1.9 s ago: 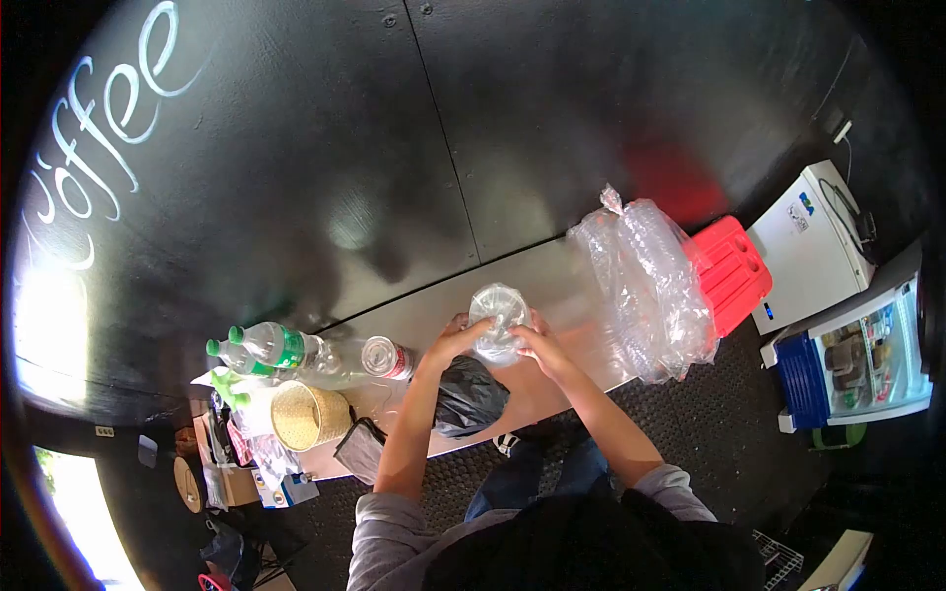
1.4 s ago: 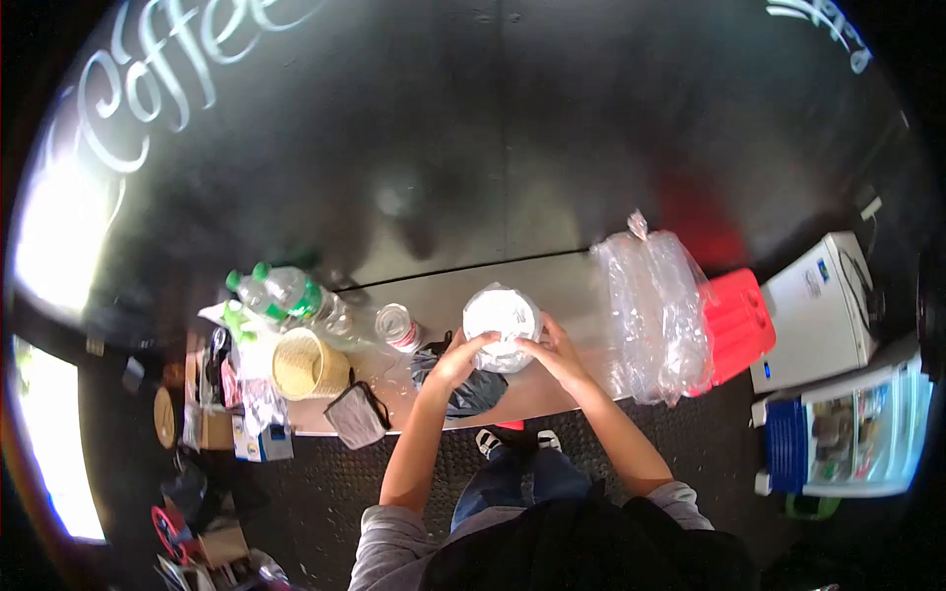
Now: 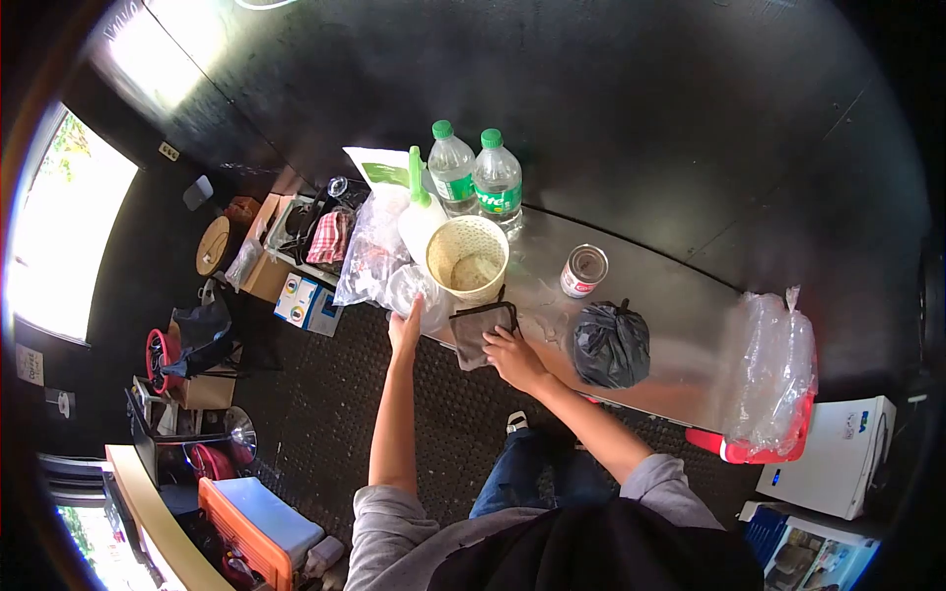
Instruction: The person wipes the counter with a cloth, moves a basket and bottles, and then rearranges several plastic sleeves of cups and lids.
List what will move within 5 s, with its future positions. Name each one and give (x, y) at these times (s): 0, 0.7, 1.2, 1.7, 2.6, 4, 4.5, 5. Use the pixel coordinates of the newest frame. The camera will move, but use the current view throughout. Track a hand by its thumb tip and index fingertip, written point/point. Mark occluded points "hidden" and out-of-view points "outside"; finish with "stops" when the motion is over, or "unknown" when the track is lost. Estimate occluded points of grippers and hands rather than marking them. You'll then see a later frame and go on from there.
grey-brown cloth with dark trim: (482, 334) (653, 356) (752, 367) (716, 369) (703, 368) (695, 337) (684, 331) (703, 365)
tied black plastic bag: (609, 344) (609, 344) (609, 344) (609, 344) (609, 344) (625, 345) (615, 348) (643, 314)
left hand: (418, 294)/(410, 296) (627, 343)/(628, 341) (763, 341)/(764, 334) (700, 349)/(705, 337) (684, 344)/(697, 320) (636, 352)/(637, 327) (617, 342)/(610, 312) (643, 295)/(638, 293)
right hand: (492, 356)/(485, 339) (680, 332)/(672, 330) (749, 370)/(752, 362) (728, 366)/(729, 366) (684, 363)/(699, 336) (678, 329)/(689, 304) (663, 321)/(673, 298) (690, 349)/(704, 329)

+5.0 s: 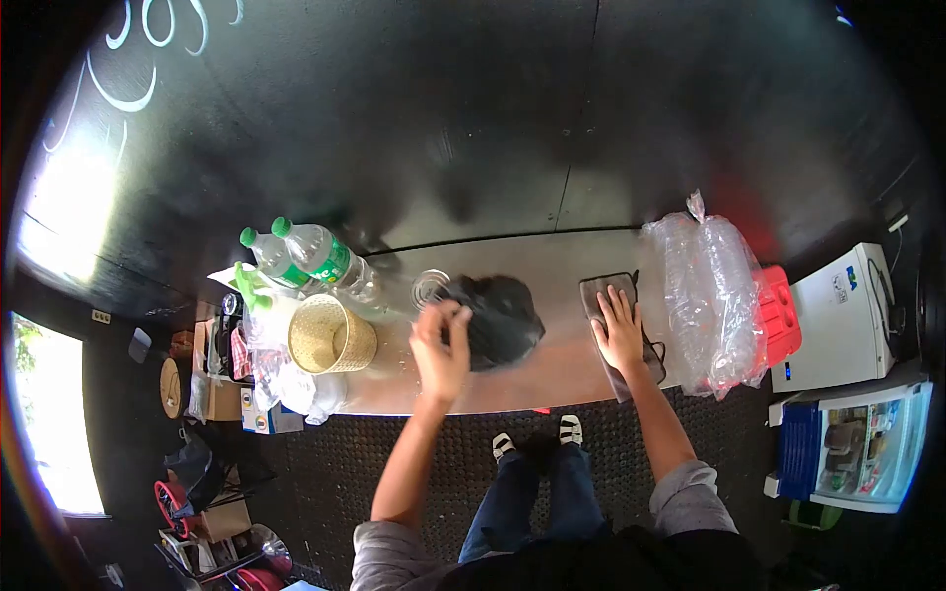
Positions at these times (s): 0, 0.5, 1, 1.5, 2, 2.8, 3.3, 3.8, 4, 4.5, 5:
grey-brown cloth with dark trim: (618, 328) (625, 317) (556, 325) (593, 324) (586, 347) (603, 289) (596, 279) (632, 345) (527, 352) (633, 361) (638, 422)
tied black plastic bag: (494, 321) (397, 238) (395, 259) (408, 274) (399, 270) stops
left hand: (465, 309)/(459, 309) (357, 218)/(354, 224) (354, 221)/(347, 227) (377, 237)/(369, 238) (455, 303)/(434, 276) (448, 332)/(422, 298) (460, 340)/(442, 312) (473, 367)/(459, 343) (459, 389)/(443, 367) (532, 423)/(523, 405) (583, 471)/(575, 455)
right hand: (595, 318)/(602, 290) (601, 300)/(611, 271) (536, 333)/(524, 310) (567, 330)/(565, 305) (562, 355)/(562, 326) (576, 261)/(591, 238) (566, 270)/(575, 243) (601, 337)/(624, 316) (505, 366)/(511, 337) (625, 384)/(635, 357) (663, 419)/(662, 405)

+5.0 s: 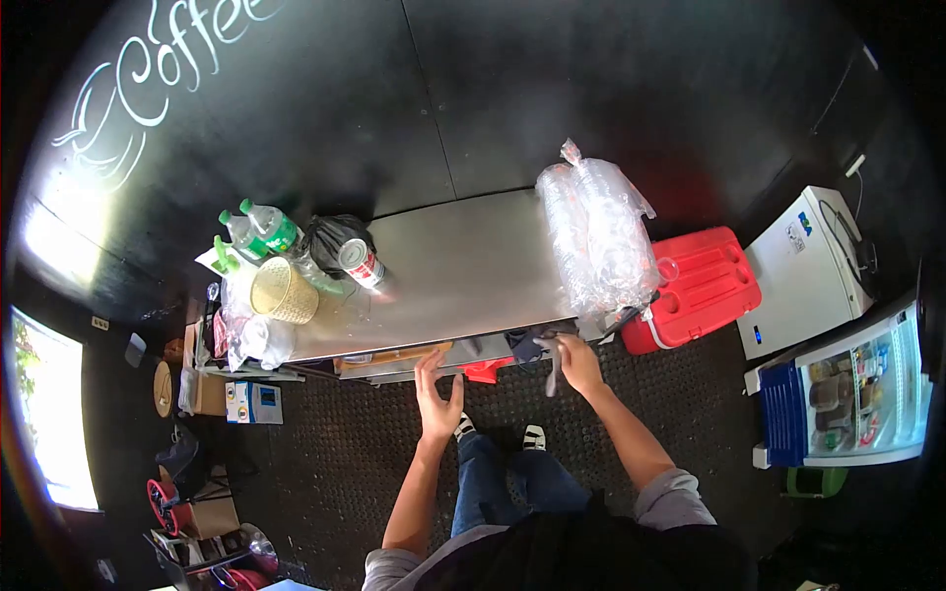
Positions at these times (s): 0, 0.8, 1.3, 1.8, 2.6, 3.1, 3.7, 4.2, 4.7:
grey-brown cloth with dark trim: (551, 361) (488, 350) (396, 352) (314, 230) (350, 257) stops
orange-printed plastic sleeve of lids: hidden (239, 302) (239, 302) (239, 302) (239, 302) (239, 302) (205, 304) (223, 306) (236, 295)
left hand: (457, 372)/(441, 350) (479, 343)/(475, 343) (338, 343)/(331, 324) (290, 254)/(282, 246) (235, 324)/(223, 319) (231, 320)/(230, 323) (181, 313)/(188, 298) (216, 309)/(209, 312) (249, 297)/(222, 295)
right hand: (560, 343)/(558, 330) (508, 351)/(503, 325) (368, 301)/(371, 297) (318, 225)/(319, 224) (280, 278)/(275, 263) (250, 341)/(243, 336) (253, 346)/(247, 343) (251, 355)/(248, 352) (248, 350)/(243, 346)

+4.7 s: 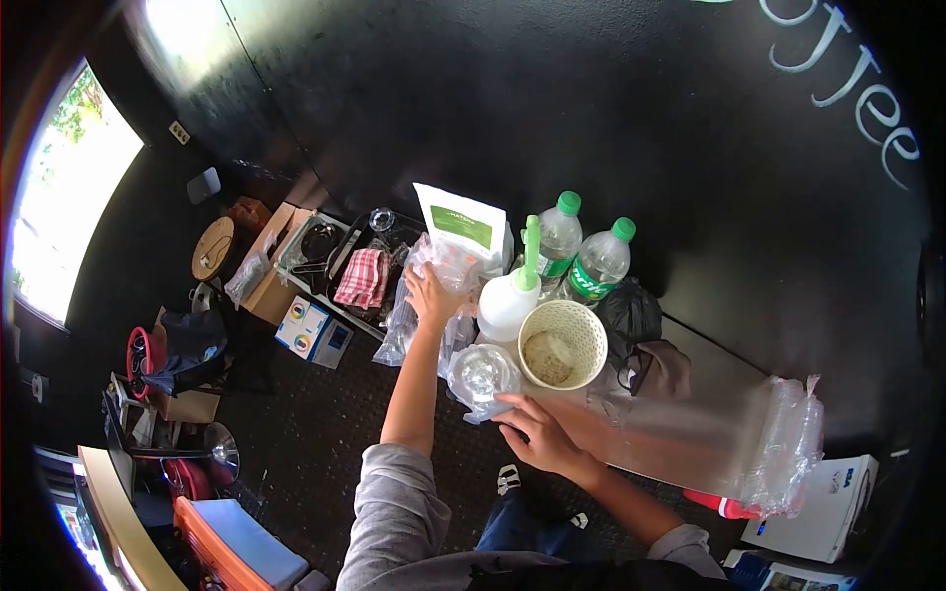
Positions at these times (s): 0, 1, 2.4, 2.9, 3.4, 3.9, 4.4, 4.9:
orange-printed plastic sleeve of lids: (446, 273) (566, 377) (776, 452) (782, 457) (773, 461) (775, 462) (775, 439) (763, 383)
left hand: (467, 291)/(423, 257) (552, 442)/(535, 366) (798, 417)/(794, 408) (799, 429)/(797, 421) (780, 431)/(770, 405) (770, 438)/(769, 433) (777, 443)/(764, 422) (767, 375)/(759, 375)
right hand: (504, 427)/(497, 416) (593, 425)/(624, 316) (799, 468)/(788, 444) (790, 467)/(803, 434) (790, 478)/(801, 444) (795, 482)/(805, 450) (787, 452)/(786, 437) (757, 428)/(766, 416)

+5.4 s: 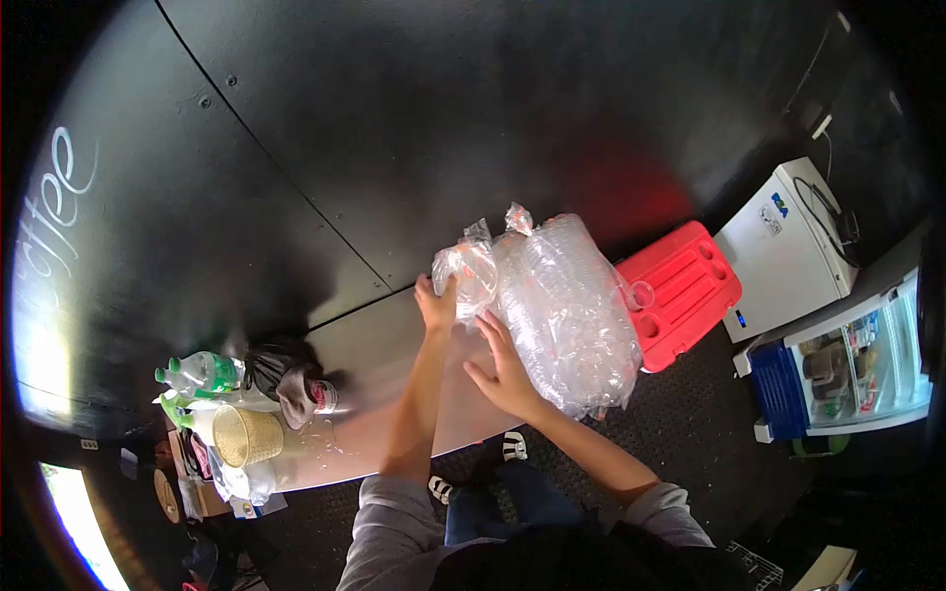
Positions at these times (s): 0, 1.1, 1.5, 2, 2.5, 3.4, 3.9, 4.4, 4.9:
knotted clear plastic sleeve of cups: (572, 300) (555, 297) (551, 287) (556, 295) (524, 294) (418, 368) (411, 373) (414, 381) (413, 389)
left hand: (454, 273)/(423, 270) (534, 318)/(521, 297) (528, 325)/(515, 296) (530, 319)/(515, 301) (516, 349)/(482, 313) (408, 407)/(385, 392) (430, 435)/(390, 413) (433, 460)/(432, 455) (434, 462)/(429, 456)
right hand: (470, 360)/(482, 313) (581, 299)/(591, 267) (599, 291)/(591, 272) (593, 299)/(590, 280) (563, 307)/(562, 278) (452, 378)/(458, 339) (455, 407)/(443, 402) (457, 465)/(444, 436) (468, 469)/(459, 441)

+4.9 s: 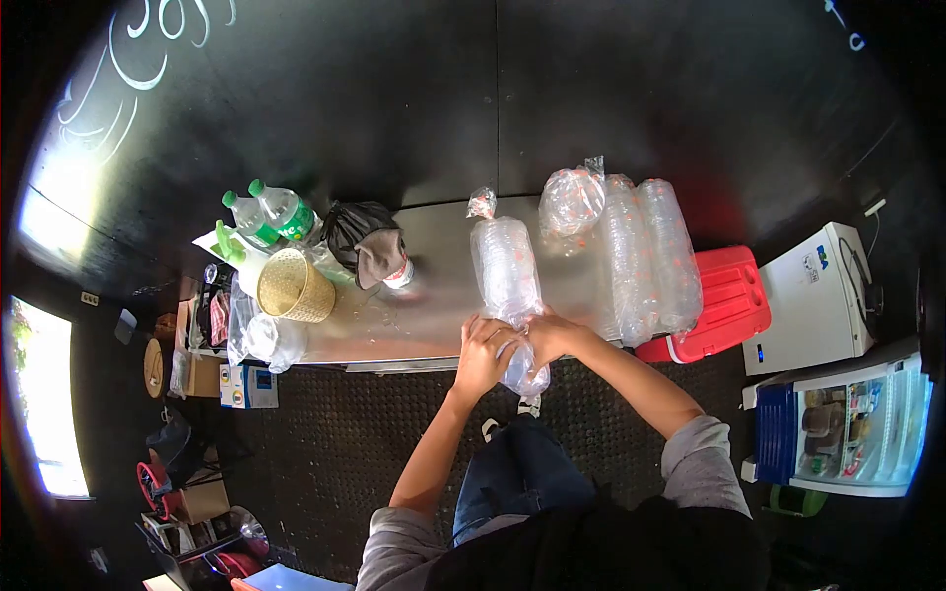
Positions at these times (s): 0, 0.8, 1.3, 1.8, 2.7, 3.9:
knotted clear plastic sleeve of cups: (507, 275) (506, 254) (512, 252) (503, 245) (520, 265) (591, 283)
left hand: (518, 341)/(516, 333) (515, 315)/(473, 282) (516, 294)/(507, 281) (505, 275)/(517, 274) (538, 318)/(497, 266) (584, 336)/(561, 281)
right hand: (534, 368)/(530, 340) (526, 291)/(523, 255) (524, 313)/(543, 277) (531, 297)/(531, 279) (537, 282)/(542, 252) (615, 340)/(638, 308)

